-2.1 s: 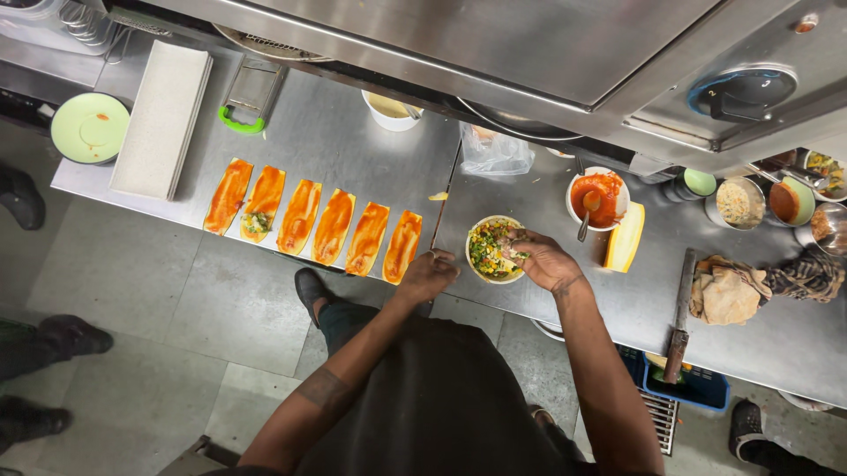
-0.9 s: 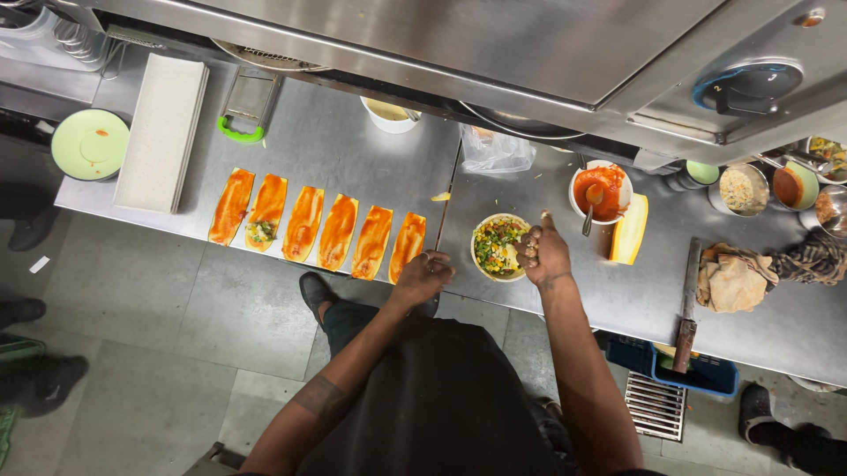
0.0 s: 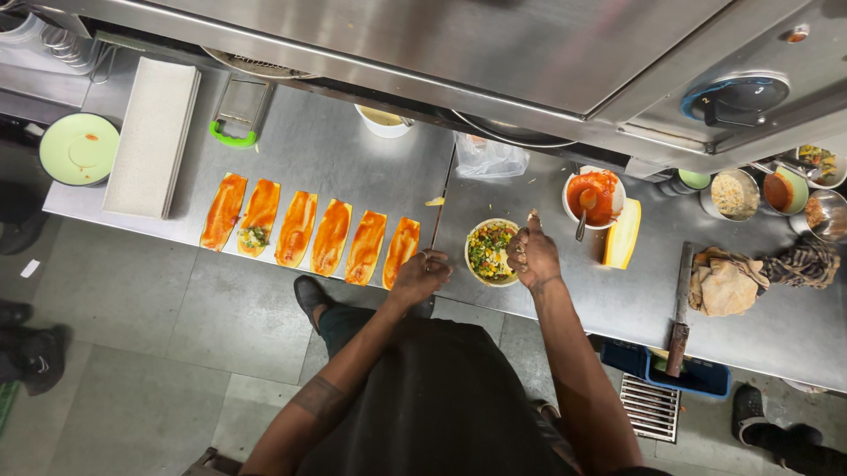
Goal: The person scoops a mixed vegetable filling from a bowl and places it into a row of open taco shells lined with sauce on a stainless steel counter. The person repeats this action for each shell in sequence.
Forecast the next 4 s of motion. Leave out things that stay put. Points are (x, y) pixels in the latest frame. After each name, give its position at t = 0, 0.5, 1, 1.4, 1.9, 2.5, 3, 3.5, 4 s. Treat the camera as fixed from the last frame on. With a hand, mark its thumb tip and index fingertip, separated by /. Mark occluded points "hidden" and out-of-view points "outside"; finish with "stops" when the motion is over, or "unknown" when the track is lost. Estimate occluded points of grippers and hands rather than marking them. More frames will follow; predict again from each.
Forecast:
right hand: (537, 211)/(527, 240) (541, 203)/(525, 234) (522, 233)/(515, 236) (538, 211)/(521, 235) (524, 228)/(516, 231) (512, 220)/(514, 232) (478, 254)/(485, 238) (488, 265)/(485, 238) (495, 253)/(486, 234)

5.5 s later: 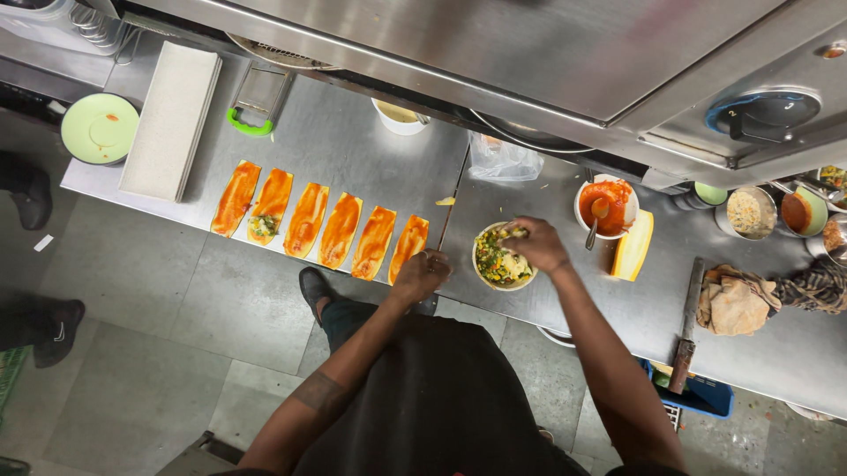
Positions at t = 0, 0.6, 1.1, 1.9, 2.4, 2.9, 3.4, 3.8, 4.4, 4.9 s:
clump of mixed vegetable filling: (515, 234) (519, 249) (527, 254) (537, 255) (535, 252) (514, 251) (533, 260) (535, 268) (532, 259) (528, 264)
left hand: (446, 268)/(442, 261) (454, 271)/(449, 260) (450, 273)/(446, 263) (424, 280)/(420, 270) (352, 280)/(349, 274) (328, 276)/(330, 267) (354, 273)/(355, 266) stops
right hand: (505, 245)/(506, 235) (524, 231)/(515, 233) (546, 215)/(530, 239) (554, 230)/(541, 240) (546, 227)/(534, 230) (534, 247)/(525, 246) (531, 266)/(530, 252) (534, 258)/(531, 252) (527, 264)/(529, 252) (525, 260)/(522, 251)

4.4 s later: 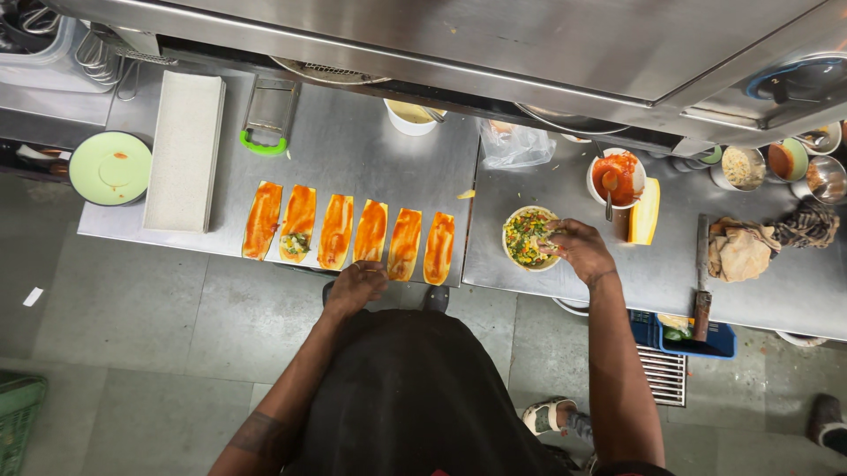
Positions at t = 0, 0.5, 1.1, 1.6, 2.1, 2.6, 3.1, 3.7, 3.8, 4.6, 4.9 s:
clump of mixed vegetable filling: (553, 235) (549, 241) (556, 237) (356, 241) (332, 252) (334, 243) stops
left hand: (384, 275)/(380, 268) (382, 273)/(378, 267) (365, 272)/(364, 266) (326, 268)/(322, 260) (319, 263)/(319, 259) (322, 266)/(325, 265) (447, 268)/(445, 256) (508, 239)/(500, 212) (508, 245)/(506, 217) (501, 270)/(495, 254) (495, 270)/(491, 257)
right hand: (550, 240)/(549, 229) (546, 237)/(541, 229) (573, 200)/(546, 213) (368, 248)/(350, 227) (341, 254)/(324, 243) (384, 241)/(381, 229) (521, 253)/(527, 232) (549, 211)/(538, 192) (554, 214)/(546, 196) (547, 235)/(543, 219) (549, 231)/(549, 213)

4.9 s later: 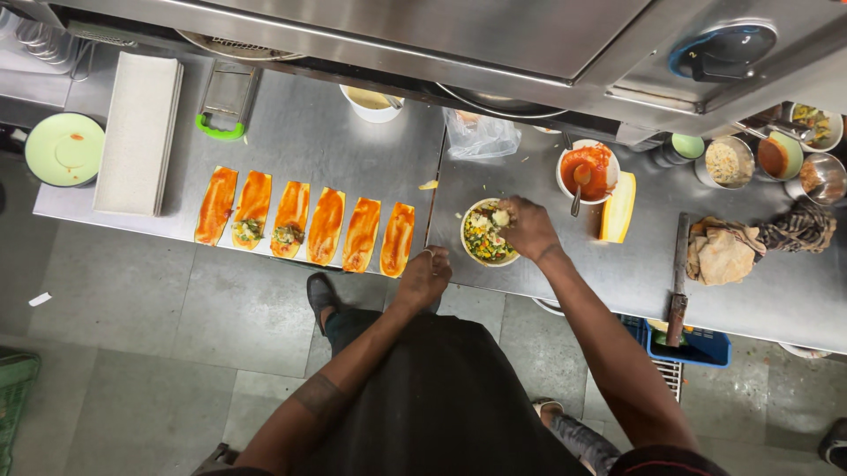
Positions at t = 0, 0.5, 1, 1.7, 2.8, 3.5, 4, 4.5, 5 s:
left hand: (446, 268)/(445, 254) (444, 238)/(444, 225) (445, 211)/(449, 206) (482, 219)/(483, 209) (461, 252)/(459, 239) (466, 259)/(462, 240) (468, 261)/(464, 243) stops
right hand: (502, 229)/(503, 210) (490, 232)/(485, 221) (499, 245)/(499, 231) (514, 227)/(513, 219) (508, 245)/(508, 230) (508, 236)/(506, 227) (503, 238)/(505, 228) (498, 244)/(498, 233) (513, 234)/(503, 228)

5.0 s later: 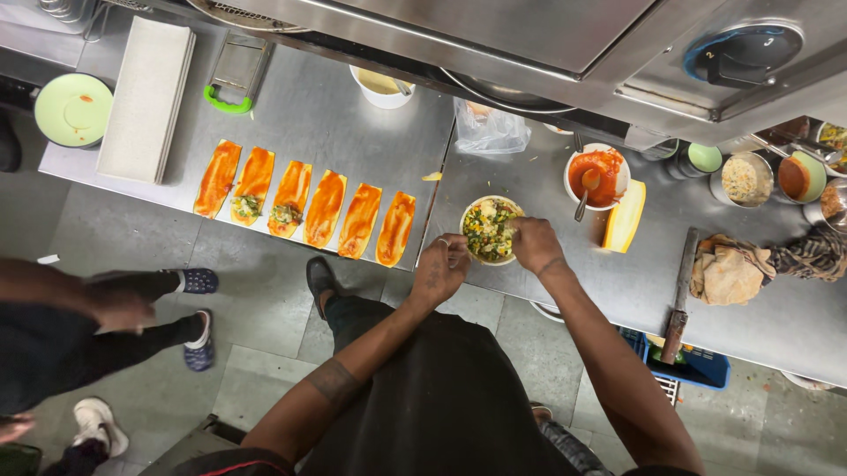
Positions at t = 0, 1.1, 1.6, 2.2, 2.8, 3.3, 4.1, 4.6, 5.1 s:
clump of mixed vegetable filling: hidden hidden (512, 224) (519, 240) (517, 237) (495, 220) (513, 216) stops
left hand: (467, 255)/(463, 240) (465, 256)/(463, 240) (463, 260)/(461, 245) (462, 259)/(459, 245) (453, 253)/(451, 241) (445, 248)/(446, 237) (439, 248)/(438, 237) (446, 250)/(444, 240) (447, 251)/(445, 242)
right hand: (518, 230)/(507, 223) (502, 246)/(500, 241) (512, 231)/(509, 221) (511, 224)/(509, 219) (529, 200)/(523, 228) (491, 232)/(490, 214) (519, 224)/(511, 205) (502, 244)/(501, 215) (505, 227)/(506, 217)

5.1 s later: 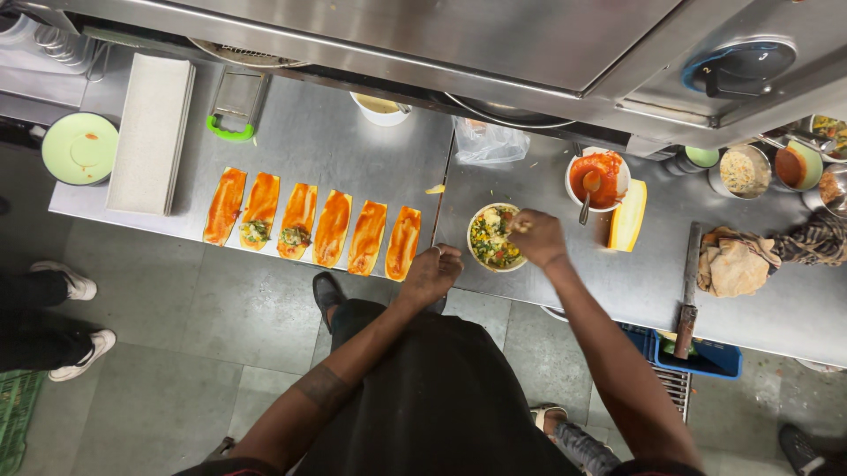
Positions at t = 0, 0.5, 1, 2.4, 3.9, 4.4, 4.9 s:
clump of mixed vegetable filling: (517, 226) (523, 247) (521, 236) (526, 240) (270, 226) (222, 219) (221, 223)
left hand: (457, 265)/(455, 256) (463, 266)/(458, 255) (460, 266)/(456, 255) (369, 274)/(367, 271) (237, 252)/(227, 245) (217, 233)/(207, 220) (211, 231)/(204, 218)
right hand: (511, 237)/(512, 227) (519, 230)/(514, 225) (525, 222)/(515, 218) (534, 218)/(525, 225) (281, 227)/(266, 222) (239, 213)/(214, 206) (235, 208)/(225, 209)

